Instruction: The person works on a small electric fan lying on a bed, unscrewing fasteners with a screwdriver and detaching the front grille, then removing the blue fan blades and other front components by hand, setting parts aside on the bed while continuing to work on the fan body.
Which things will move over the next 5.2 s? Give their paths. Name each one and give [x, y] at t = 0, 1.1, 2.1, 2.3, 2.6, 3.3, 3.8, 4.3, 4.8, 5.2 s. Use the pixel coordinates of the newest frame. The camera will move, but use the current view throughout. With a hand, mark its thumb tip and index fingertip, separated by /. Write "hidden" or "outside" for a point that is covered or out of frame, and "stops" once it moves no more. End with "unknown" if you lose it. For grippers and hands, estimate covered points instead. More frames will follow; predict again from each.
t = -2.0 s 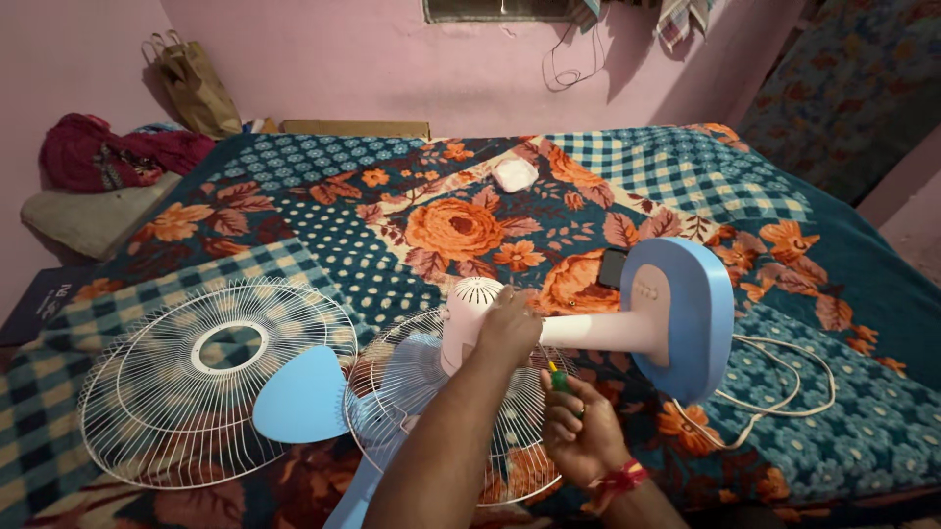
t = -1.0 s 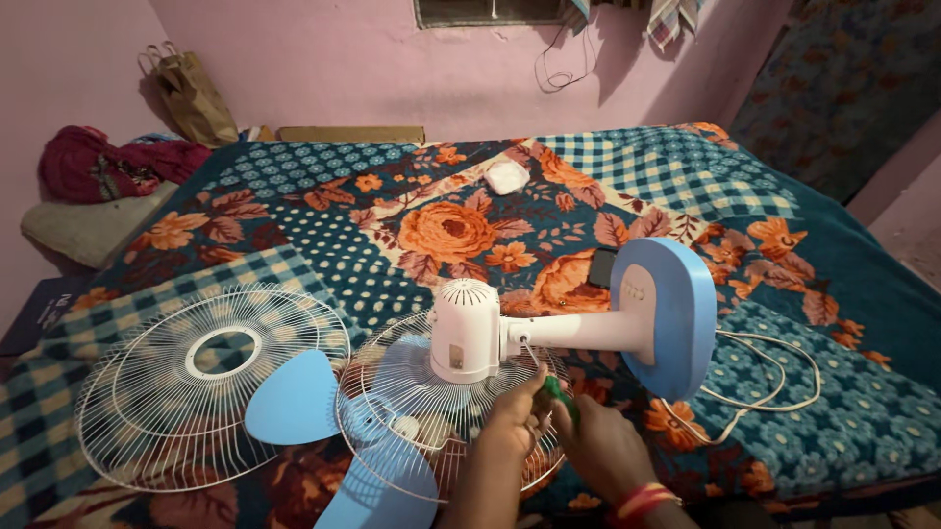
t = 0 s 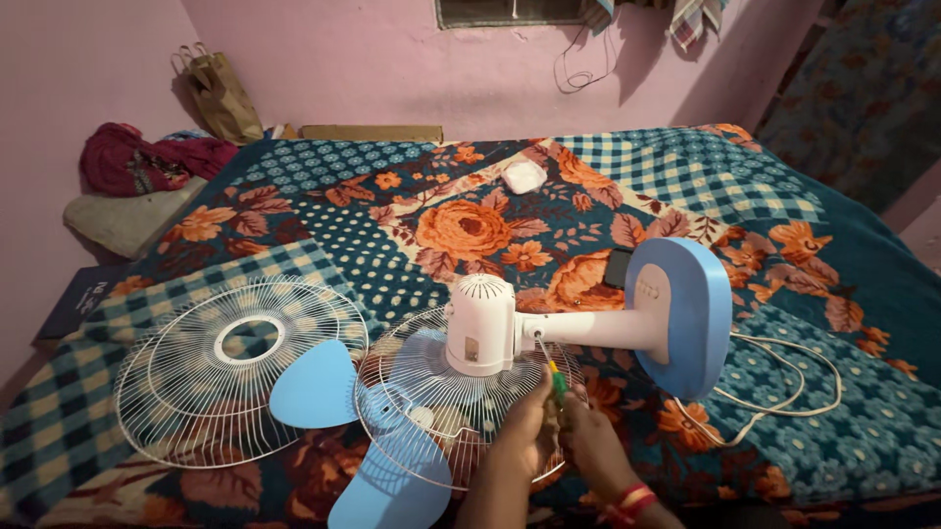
green-handled screwdriver: [556, 373] [558, 384] [548, 377] [554, 387] [547, 384] [547, 388] [527, 370] [538, 383] stops
left hand: [541, 371]/[571, 393] [555, 384]/[580, 391] [539, 362]/[566, 393] [546, 394]/[577, 400] [548, 393]/[554, 405] [543, 384]/[556, 404] [541, 380]/[521, 385] [534, 397]/[522, 384] [540, 395]/[527, 381] [536, 389]/[525, 376]
right hand: [569, 392]/[552, 420] [574, 403]/[553, 426] [557, 437]/[556, 416] [558, 443]/[570, 425] [558, 450]/[552, 420] [543, 443]/[555, 419] [568, 376]/[585, 353] [545, 328]/[536, 308] [538, 321]/[536, 319] [536, 322]/[535, 320]

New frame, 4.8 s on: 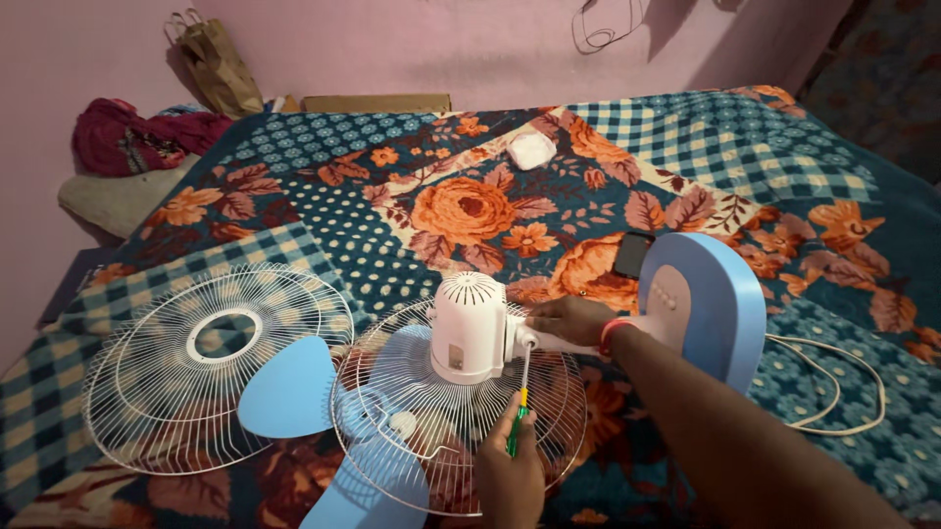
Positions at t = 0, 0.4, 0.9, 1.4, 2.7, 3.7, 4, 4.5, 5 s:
left hand: [530, 415]/[517, 394] [526, 408]/[516, 389] [527, 413]/[516, 392] [527, 407]/[514, 381] [515, 422]/[508, 410] [519, 410]/[504, 404] [535, 430]/[530, 397] [524, 422]/[534, 438] [518, 445]/[514, 394]
right hand: [535, 323]/[534, 319] [532, 325]/[532, 320] [532, 324]/[533, 321] [534, 324]/[536, 318] [532, 381]/[510, 384] [526, 371]/[501, 391] [529, 367]/[527, 394] [527, 378]/[512, 380] [524, 392]/[516, 389]

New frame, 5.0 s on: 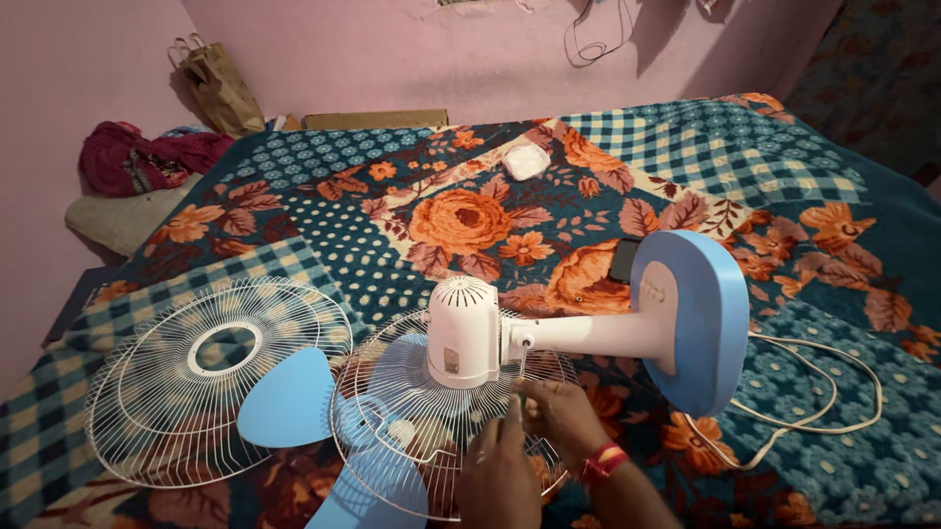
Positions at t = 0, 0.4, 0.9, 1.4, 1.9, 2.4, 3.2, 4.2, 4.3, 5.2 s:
left hand: [514, 449]/[509, 398] [513, 433]/[518, 455] [514, 440]/[508, 398] [518, 429]/[516, 431] [532, 435]/[510, 383] [502, 431]/[488, 417] [531, 462]/[545, 429] [524, 429]/[501, 406] [524, 436]/[504, 408] [544, 450]/[497, 407]
right hand: [520, 396]/[511, 394] [528, 388]/[510, 389] [512, 383]/[505, 396] [529, 388]/[506, 389] [523, 385]/[517, 399] [518, 393]/[501, 394] [550, 430]/[527, 382] [527, 393]/[506, 396] stops

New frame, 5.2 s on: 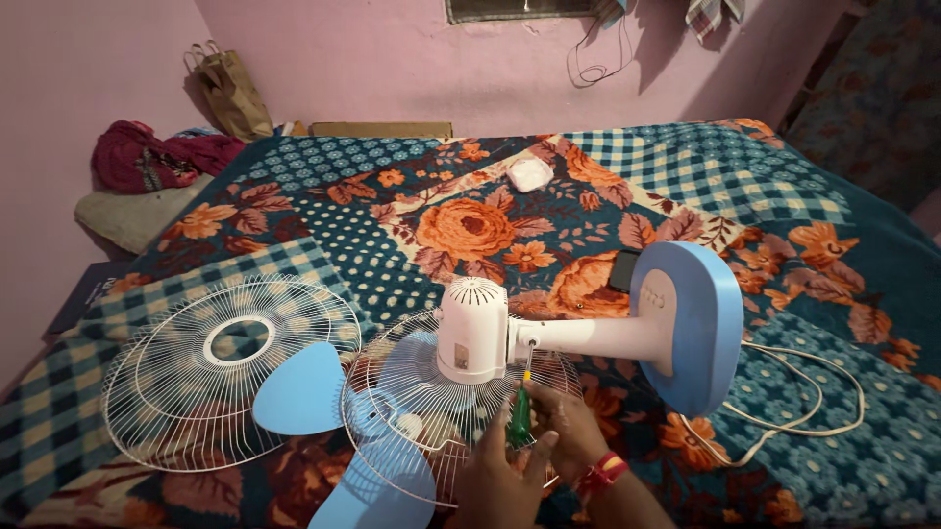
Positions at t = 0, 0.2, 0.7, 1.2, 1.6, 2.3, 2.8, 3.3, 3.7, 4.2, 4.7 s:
left hand: [552, 437]/[507, 397] [528, 421]/[505, 414] [530, 438]/[527, 413] [513, 419]/[497, 417] [526, 427]/[518, 397] [520, 436]/[505, 401] [527, 426]/[508, 430] [531, 441]/[522, 400] [527, 430]/[509, 405] [550, 430]/[547, 411] [525, 326]/[524, 316]
right hand: [533, 383]/[520, 389] [532, 387]/[513, 390] [516, 388]/[519, 412] [521, 379]/[521, 369] [518, 380]/[519, 405] [515, 390]/[511, 408] [529, 387]/[506, 387] [530, 381]/[512, 391] [515, 414]/[507, 392] [541, 397]/[529, 403] [539, 385]/[529, 383]

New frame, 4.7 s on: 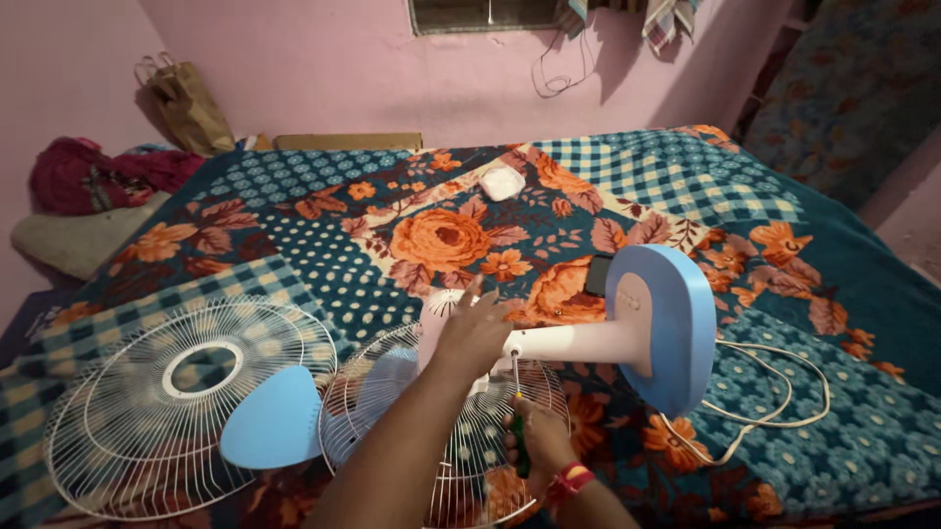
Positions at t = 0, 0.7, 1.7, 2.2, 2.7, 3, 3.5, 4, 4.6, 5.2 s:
green-handled screwdriver: [519, 404] [532, 402] [549, 433] [572, 340] [536, 328] [525, 317] [524, 328] [523, 339] [522, 366] [569, 325]
white and blue fan body with rear grille: [544, 344] [542, 346] [544, 348] [537, 350] [540, 340] [530, 326] [527, 299] [529, 331] [524, 358] [519, 351]
left hand: [502, 346]/[500, 335] [512, 357]/[498, 339] [515, 370]/[518, 335] [511, 328]/[508, 300] [482, 338]/[446, 276] [481, 323]/[441, 259] [463, 355]/[445, 321] [486, 414]/[441, 357] [483, 439]/[427, 380] [500, 370]/[493, 360]
right hand: [519, 404]/[508, 403] [525, 402]/[533, 399] [549, 407]/[530, 426] [561, 350]/[576, 334] [550, 358]/[544, 332] [544, 339]/[549, 319] [529, 321]/[539, 288] [523, 352]/[535, 317] [521, 384]/[530, 349] [609, 328]/[601, 325]

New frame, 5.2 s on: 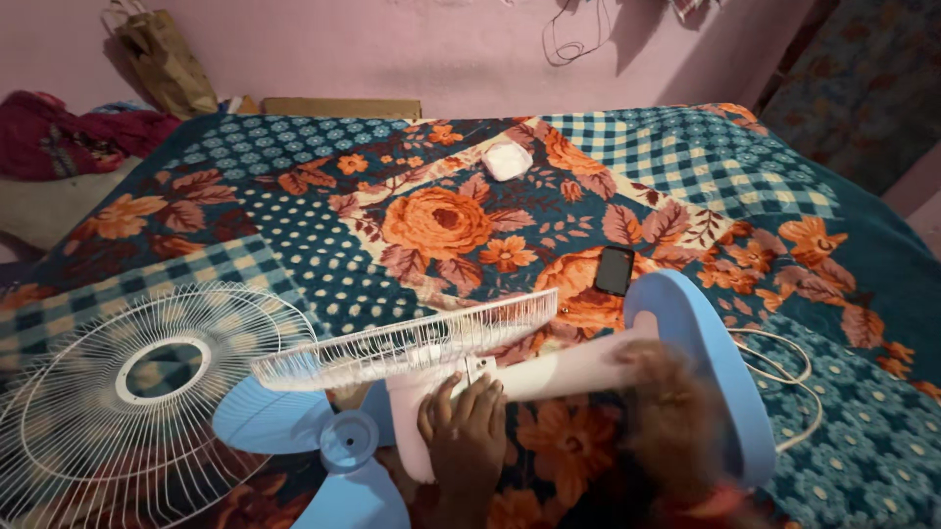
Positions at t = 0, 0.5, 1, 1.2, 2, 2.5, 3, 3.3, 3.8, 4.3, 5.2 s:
green-handled screwdriver: [583, 336] [612, 305] [567, 310] [615, 259] [540, 398] [516, 406] [496, 405] [500, 401] [498, 401] [496, 423] [498, 430]
white and blue fan body with rear grille: [526, 378] [535, 412] [540, 403] [531, 392] [521, 402] [510, 403] [504, 397] [504, 396] [506, 398] [509, 394] [513, 389]
left hand: [503, 402]/[494, 388] [497, 425]/[489, 411] [512, 419]/[496, 395] [509, 428]/[489, 397] [477, 435]/[477, 403] [473, 433]/[472, 401] [473, 429]/[471, 396] [475, 428]/[478, 398] [484, 432]/[482, 400] [479, 429]/[484, 397] [487, 432]/[480, 393]
right hand: [647, 365]/[635, 358] [619, 314]/[615, 306] [577, 326]/[582, 320] [601, 283]/[602, 281] [518, 414]/[518, 401] [493, 413]/[502, 405] [486, 412]/[489, 397] [490, 408]/[493, 394] [493, 409]/[501, 404] [501, 427]/[499, 411] [513, 441]/[495, 395]

